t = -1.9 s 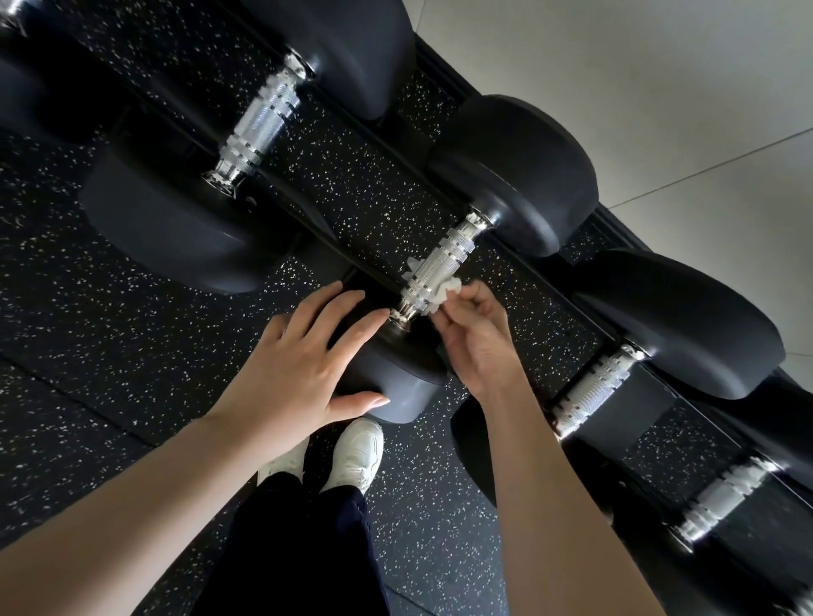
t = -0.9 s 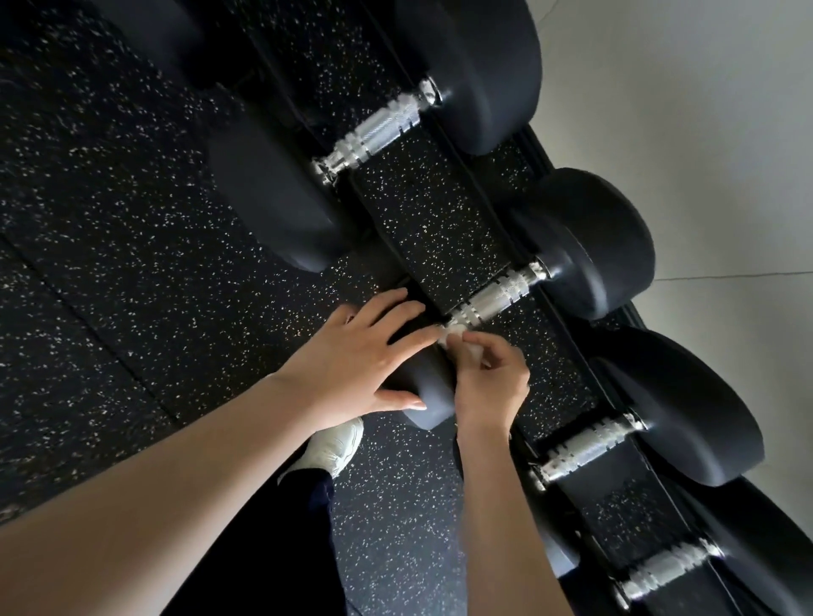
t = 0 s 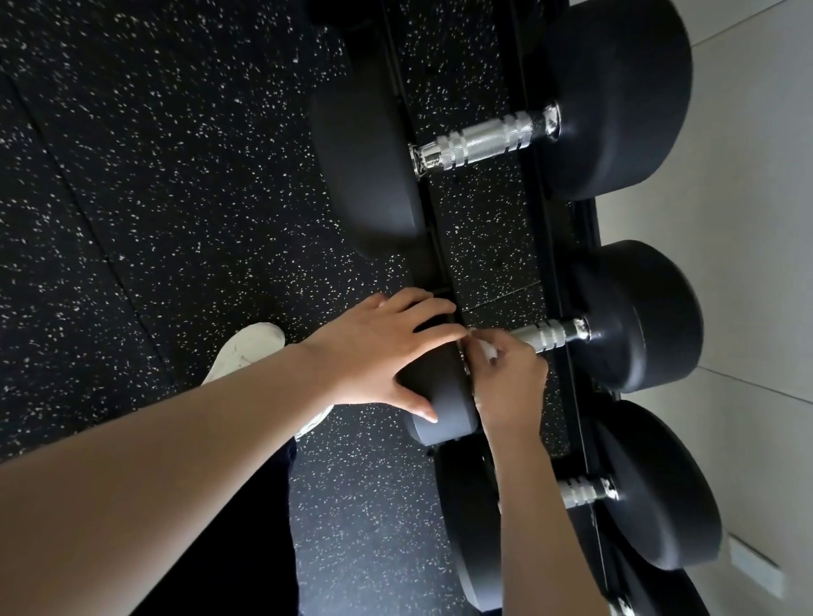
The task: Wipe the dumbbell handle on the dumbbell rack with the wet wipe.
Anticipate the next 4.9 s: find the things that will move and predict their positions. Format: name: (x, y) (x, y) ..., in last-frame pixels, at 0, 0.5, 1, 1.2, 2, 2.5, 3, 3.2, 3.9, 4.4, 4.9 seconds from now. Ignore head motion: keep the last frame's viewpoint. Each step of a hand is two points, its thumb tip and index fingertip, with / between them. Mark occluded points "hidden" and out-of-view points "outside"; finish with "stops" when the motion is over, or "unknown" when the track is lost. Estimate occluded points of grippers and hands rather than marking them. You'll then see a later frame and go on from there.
white wet wipe: (485, 348) (508, 333) (565, 319) (569, 324) (598, 340) (554, 134) (549, 133) (546, 133) (447, 150) (435, 175) (529, 152)
left hand: (435, 410)/(468, 323) (437, 412)/(464, 322) (439, 409)/(460, 323) (439, 412)/(460, 323) (426, 295)/(438, 216) (371, 215)/(407, 147) (372, 196)/(411, 146) (368, 196)/(408, 148) (366, 199)/(409, 149) (366, 197)/(404, 145) (366, 201)/(403, 146)
right hand: (469, 332)/(468, 326) (495, 319)/(499, 319) (568, 309)/(574, 304) (566, 316)/(574, 322) (600, 326)/(595, 332) (563, 123)/(564, 137) (550, 119)/(556, 126) (550, 121)/(555, 133) (450, 146)/(455, 151) (429, 178)/(442, 175) (532, 147)/(542, 149)

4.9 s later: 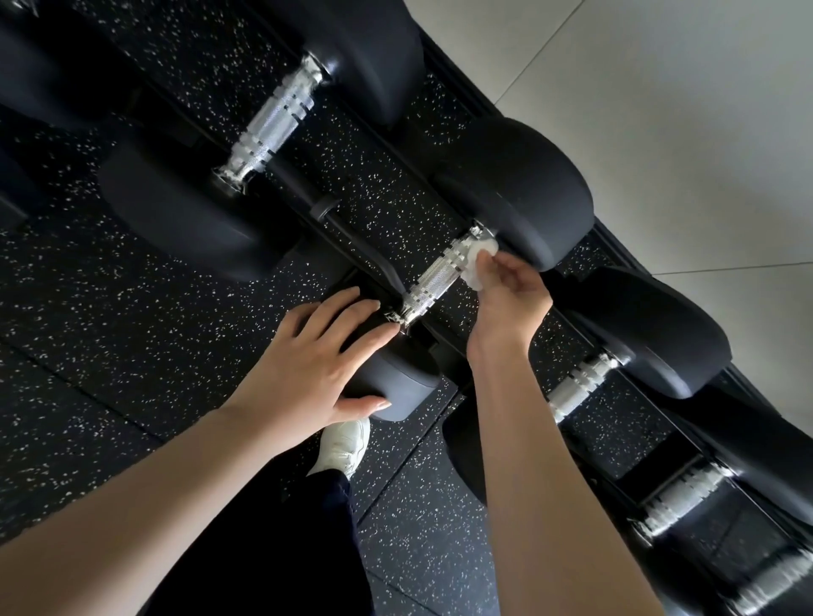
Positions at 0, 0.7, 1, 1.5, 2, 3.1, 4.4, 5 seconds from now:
white wet wipe: (479, 262) (482, 248) (472, 257) (421, 312) (418, 318) (402, 305) (454, 234) (464, 241)
left hand: (381, 396)/(382, 326) (381, 394)/(383, 325) (381, 394)/(384, 325) (382, 392)/(383, 324) (381, 395)/(386, 323) (362, 377)/(357, 295) stops
right hand: (478, 257)/(487, 253) (471, 263)/(492, 256) (465, 274)/(483, 266) (420, 326)/(432, 311) (412, 336)/(426, 329) (376, 300)/(385, 296) (446, 223)/(450, 231) (461, 243)/(478, 240)

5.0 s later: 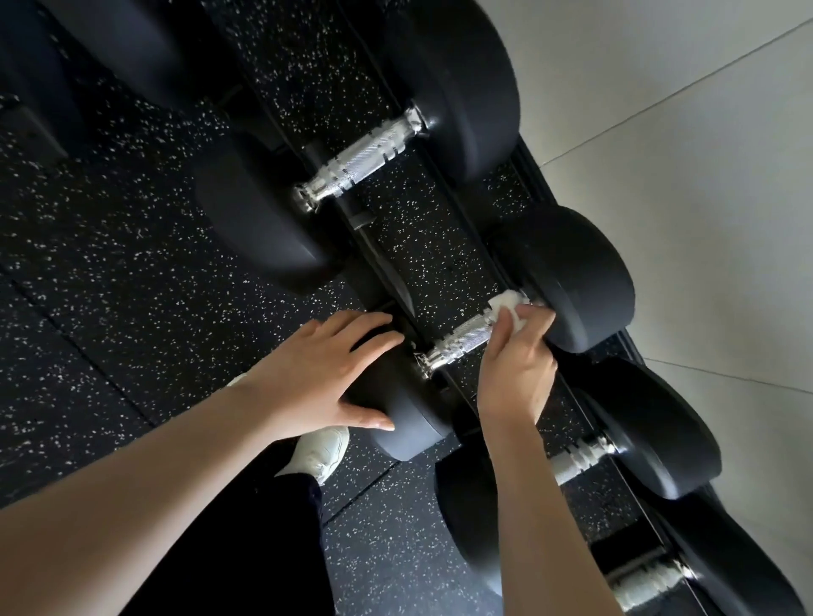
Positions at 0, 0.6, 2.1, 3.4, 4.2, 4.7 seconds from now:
white wet wipe: (508, 309) (505, 326) (413, 125) (324, 200) (404, 150) (404, 152)
left hand: (391, 418)/(396, 333) (386, 373)/(372, 295) (248, 217)/(267, 164) stops
right hand: (505, 309)/(522, 311) (504, 328)/(513, 329) (409, 122)/(419, 119) (323, 212)/(324, 201) (399, 155)/(410, 146) (404, 143)/(407, 154)

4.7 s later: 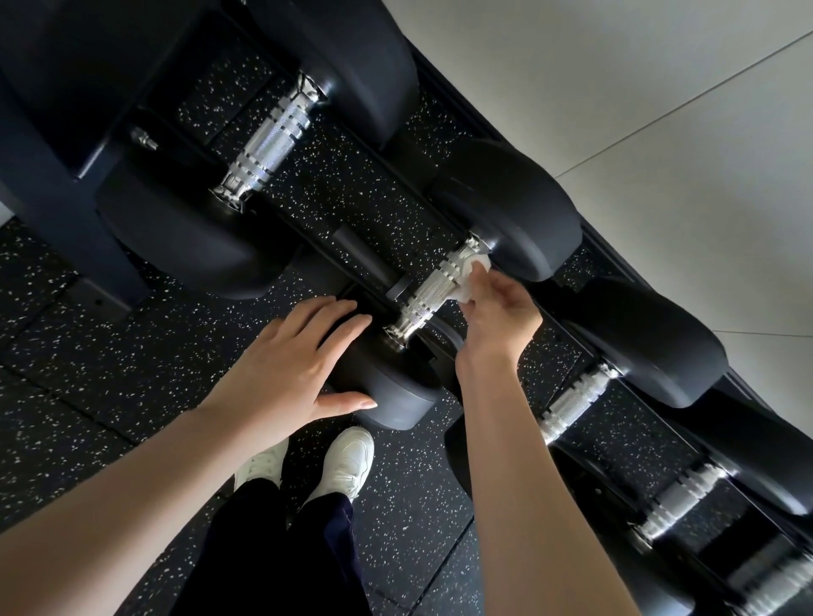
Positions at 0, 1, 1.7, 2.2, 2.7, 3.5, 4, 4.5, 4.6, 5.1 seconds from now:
white wet wipe: (471, 273) (457, 272) (414, 328) (421, 340) (411, 329) (402, 304) (445, 258) (456, 248) (459, 254) (465, 278)
left hand: (371, 394)/(358, 321) (371, 392)/(359, 319) (370, 393)/(360, 320) (374, 392)/(361, 319) (368, 391)/(365, 317) (367, 391)/(367, 311) (367, 388)/(368, 301) (364, 390)/(367, 302) (364, 387)/(367, 304) (361, 378)/(346, 308)
right hand: (471, 268)/(473, 272) (458, 281)/(463, 276) (411, 345)/(423, 332) (404, 340)/(418, 339) (387, 323)/(390, 317) (385, 303)/(394, 295) (420, 255)/(433, 251) (450, 234)/(456, 229) (454, 244)/(463, 237) (460, 271)/(477, 273)

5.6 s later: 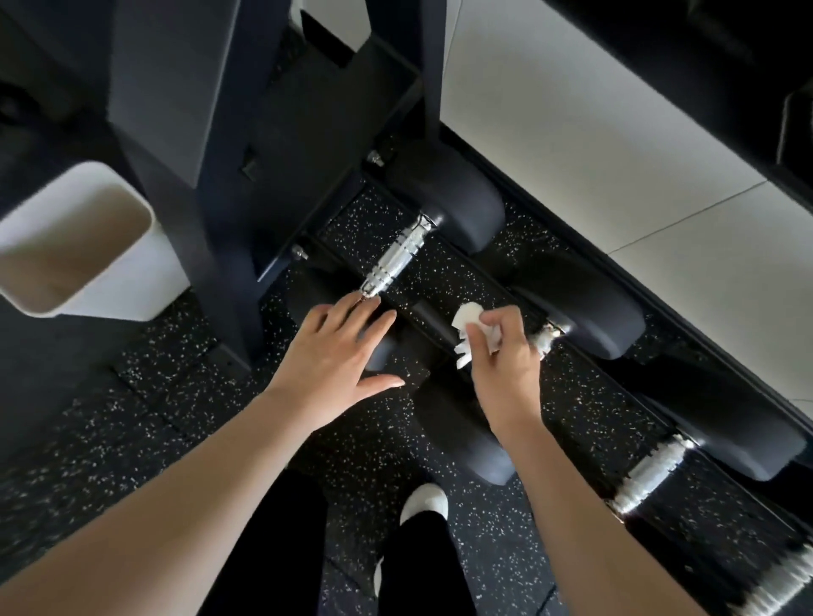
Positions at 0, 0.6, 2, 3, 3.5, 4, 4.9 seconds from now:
white wet wipe: (473, 330) (422, 225) (390, 281) (427, 238) (408, 260) (381, 296) (362, 282)
left hand: (401, 375)/(377, 321) (347, 342)/(349, 296) (347, 342)/(349, 297) (347, 345)/(352, 294) (348, 345)/(351, 294) (346, 346)/(350, 298) (325, 318)/(330, 274)
right hand: (472, 326)/(481, 325) (424, 221)/(430, 219) (393, 279)/(397, 276) (420, 246)/(430, 241) (402, 266)/(409, 254) (375, 305)/(380, 298) (352, 285)/(351, 278)

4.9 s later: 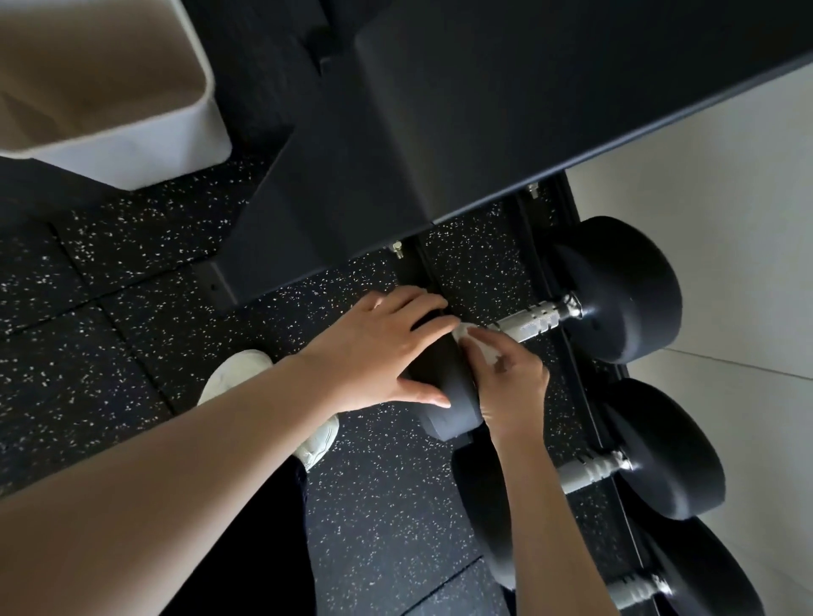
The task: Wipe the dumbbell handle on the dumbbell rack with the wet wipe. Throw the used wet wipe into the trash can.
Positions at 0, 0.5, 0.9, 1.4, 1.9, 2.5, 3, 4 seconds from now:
white wet wipe: (478, 342) (479, 335) (486, 329) (541, 303) (558, 307) (553, 359) (612, 491) hidden
left hand: (448, 394)/(449, 318) (447, 391)/(449, 319) (446, 393)/(450, 319) (447, 391)/(449, 320) (446, 392)/(449, 319) (465, 400)/(460, 310) (406, 501)/(389, 343) unknown
right hand: (464, 339)/(464, 327) (461, 324)/(465, 321) (469, 319)/(476, 317) (530, 291)/(530, 292) (555, 303)/(569, 306) (555, 350)/(560, 356) (613, 482)/(607, 475) unknown

